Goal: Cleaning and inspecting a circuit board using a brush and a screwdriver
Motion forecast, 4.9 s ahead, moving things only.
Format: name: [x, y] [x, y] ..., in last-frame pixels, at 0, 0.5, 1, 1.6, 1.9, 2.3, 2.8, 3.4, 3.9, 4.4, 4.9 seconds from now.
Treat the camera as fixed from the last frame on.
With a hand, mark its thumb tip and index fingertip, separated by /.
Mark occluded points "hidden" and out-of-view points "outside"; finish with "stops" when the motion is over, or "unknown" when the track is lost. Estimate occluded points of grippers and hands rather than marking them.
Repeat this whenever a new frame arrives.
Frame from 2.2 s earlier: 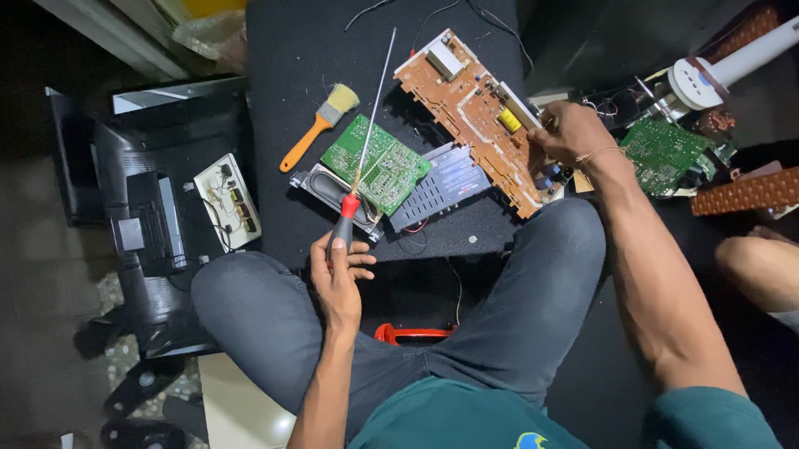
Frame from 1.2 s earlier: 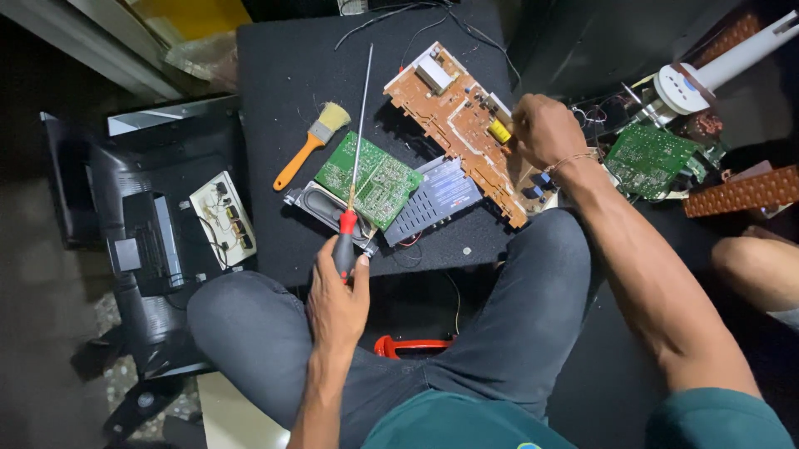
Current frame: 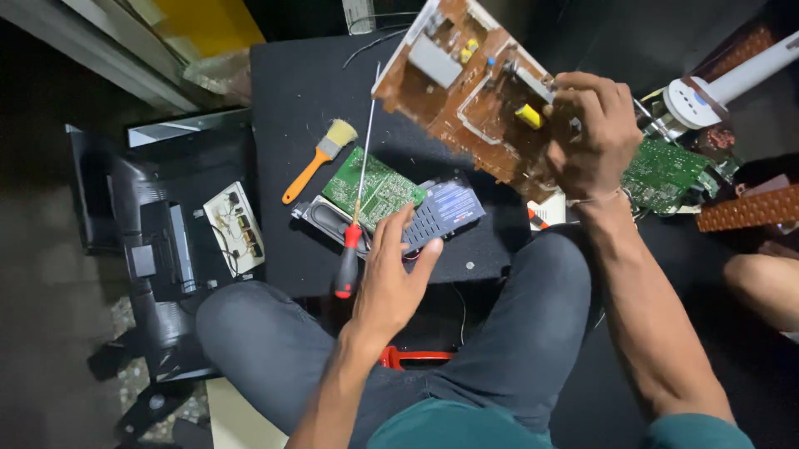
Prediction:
large brown circuit board: [484, 100] [432, 162] [433, 159] [418, 179] [421, 178] [403, 172] [392, 185] [384, 190] [366, 195] [375, 200] [373, 203]
left hand: [435, 243]/[410, 202] [400, 185]/[403, 172] [384, 191]/[394, 188] [403, 204]/[393, 199] [413, 213]/[397, 198] [408, 206]/[381, 187] [398, 217]/[370, 194] [387, 226]/[363, 204] [364, 219]/[340, 192] [367, 244]/[356, 224] [371, 227]/[365, 210]
right hand: [552, 103]/[558, 101] [493, 149]/[485, 156] [489, 172]/[492, 170] [475, 162]/[476, 138] [476, 156]/[465, 154] [466, 146]/[463, 143] [461, 177]/[467, 162] [516, 159]/[510, 146] [476, 168]/[483, 164] [453, 188]/[434, 199] [443, 205]/[433, 211]

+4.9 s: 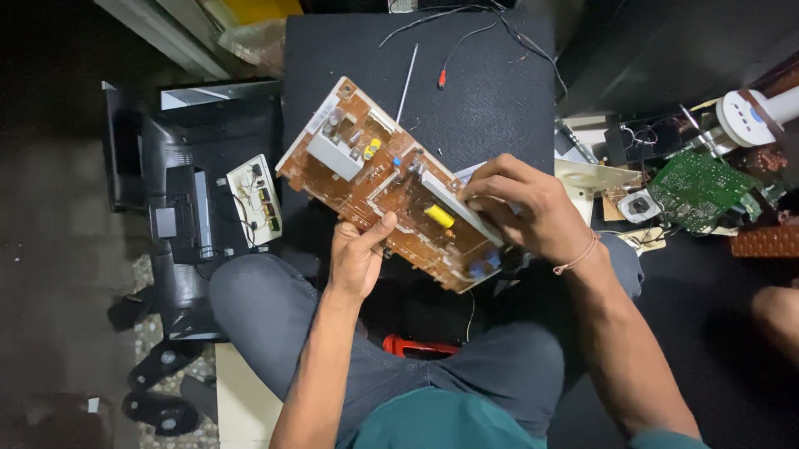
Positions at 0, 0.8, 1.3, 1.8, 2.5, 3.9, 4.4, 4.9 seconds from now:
large brown circuit board: [399, 187] [412, 160] [476, 99] [512, 92] stops
left hand: [394, 212]/[389, 193] [392, 177]/[389, 153] [473, 194]/[451, 164] [499, 201]/[485, 193] [470, 189]/[478, 185] [487, 204]/[482, 173] [475, 194]/[476, 180] [482, 194]/[485, 177]
right hand: [473, 198]/[463, 203] [465, 256]/[449, 230] [518, 167]/[472, 169] [538, 160]/[502, 153] [538, 157]/[511, 150] [518, 160]/[503, 147] [521, 155]/[496, 147] [523, 150]/[490, 149]

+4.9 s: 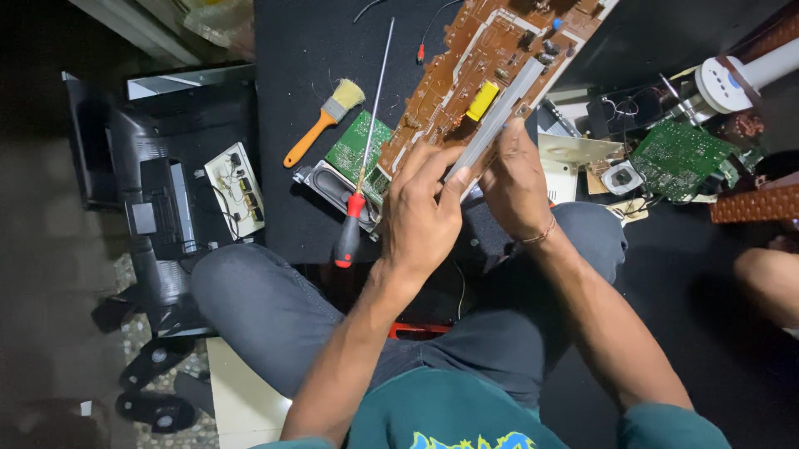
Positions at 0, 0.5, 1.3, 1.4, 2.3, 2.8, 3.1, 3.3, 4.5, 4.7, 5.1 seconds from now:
large brown circuit board: [494, 59] [496, 58] [486, 71] [487, 72] [486, 76] [472, 89] [475, 97] [477, 98] [474, 101] [468, 98] [454, 96]
left hand: [466, 170]/[468, 153] [469, 168]/[474, 146] [498, 188]/[491, 168] [500, 192]/[491, 171] [373, 159]/[340, 126] [411, 180]/[415, 201] [414, 184]/[412, 213] [416, 187]/[412, 216] [416, 194]/[413, 221] [413, 197]/[409, 219] [408, 194]/[403, 218]
right hand: [505, 124]/[472, 125] [523, 119]/[491, 124] [492, 154]/[486, 121] [492, 154]/[487, 118] [493, 169]/[492, 129] [507, 137]/[493, 93] [513, 117]/[502, 84] [514, 120]/[501, 86] [509, 123]/[506, 80] [500, 125]/[493, 95] [489, 130]/[487, 87]

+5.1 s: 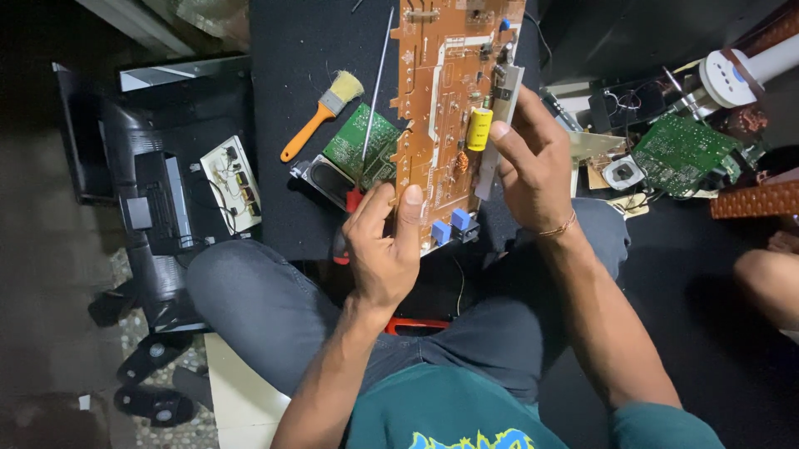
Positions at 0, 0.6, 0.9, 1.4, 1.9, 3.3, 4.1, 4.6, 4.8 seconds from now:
large brown circuit board: [458, 90] [437, 88] [437, 92] [419, 118] [415, 119] [470, 107] [497, 93] [491, 98] [491, 101]
left hand: [410, 193]/[405, 216] [387, 182]/[375, 223] [377, 165]/[364, 204] [394, 195]/[421, 207] [415, 208]/[437, 216] [408, 168]/[408, 205] [478, 206]/[459, 193] [483, 203]/[480, 205] [479, 207]/[480, 210]
right hand: [494, 126]/[492, 81] [510, 140]/[502, 66] [492, 168]/[493, 77] [471, 205]/[459, 126] [476, 196]/[461, 136] [525, 145]/[472, 122] [572, 96]/[508, 114] [552, 97]/[493, 100] [553, 101]/[487, 117]

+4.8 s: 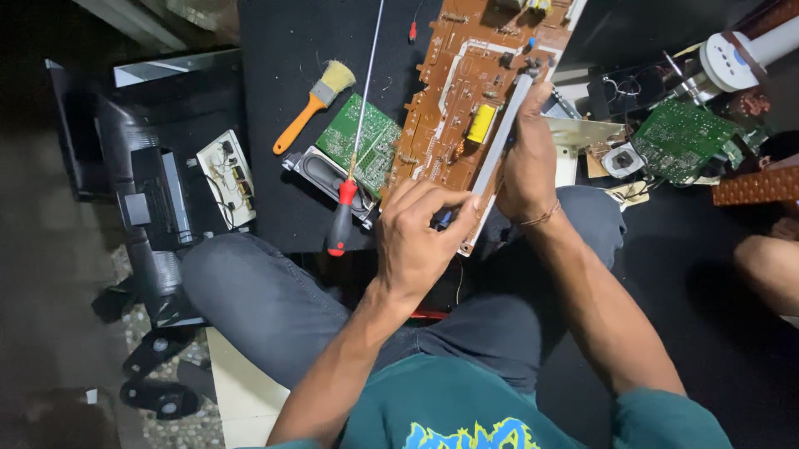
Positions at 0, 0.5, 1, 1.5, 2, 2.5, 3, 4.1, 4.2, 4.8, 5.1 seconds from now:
large brown circuit board: [482, 90] [479, 93] [476, 102] [477, 102] [475, 103] [478, 100] [485, 90] [504, 77] [499, 83] [481, 92] [473, 97]
left hand: [472, 198]/[473, 201] [476, 201]/[471, 205] [477, 200]/[481, 193] [478, 200]/[482, 199] [480, 195]/[482, 198] [482, 194]/[484, 192] [500, 190]/[476, 206] [509, 200]/[502, 181] [515, 197]/[502, 172] [510, 180]/[506, 157] [507, 192]/[500, 169]
right hand: [545, 88]/[479, 106] [541, 93]/[477, 121] [539, 85]/[496, 132] [543, 84]/[500, 121] [540, 86]/[503, 120] [541, 85]/[503, 120] [548, 83]/[513, 65] [578, 82]/[550, 41] [578, 88]/[528, 97] [522, 123]/[496, 128] [488, 148]/[486, 128]

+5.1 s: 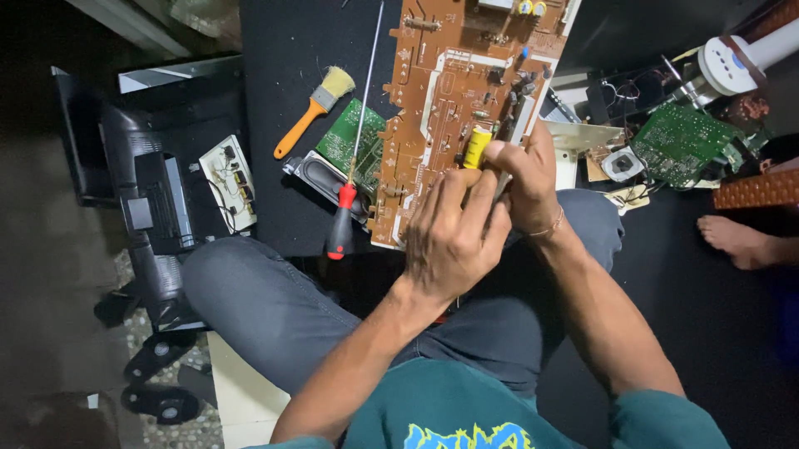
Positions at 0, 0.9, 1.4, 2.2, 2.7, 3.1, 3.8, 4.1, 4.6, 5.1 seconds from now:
large brown circuit board: [469, 102] [461, 104] [455, 105] [431, 111] [428, 121] [441, 119] [451, 115] [478, 105] [462, 108] [461, 105]
left hand: [503, 196]/[496, 172] [496, 169]/[484, 145] [488, 161]/[469, 156] [469, 154]/[460, 164] [476, 167]/[466, 173] [492, 170]/[486, 177] [501, 175]/[486, 172] [476, 180]/[475, 170] [492, 186]/[480, 179] [489, 182]/[480, 178]
right hand: [485, 152]/[483, 132] [483, 151]/[499, 91] [462, 164]/[491, 102] [445, 181]/[463, 107] [488, 124]/[457, 111] [506, 125]/[474, 126] [526, 126]/[490, 122] [542, 111]/[505, 111] [509, 129]/[497, 96] [509, 114]/[495, 76]

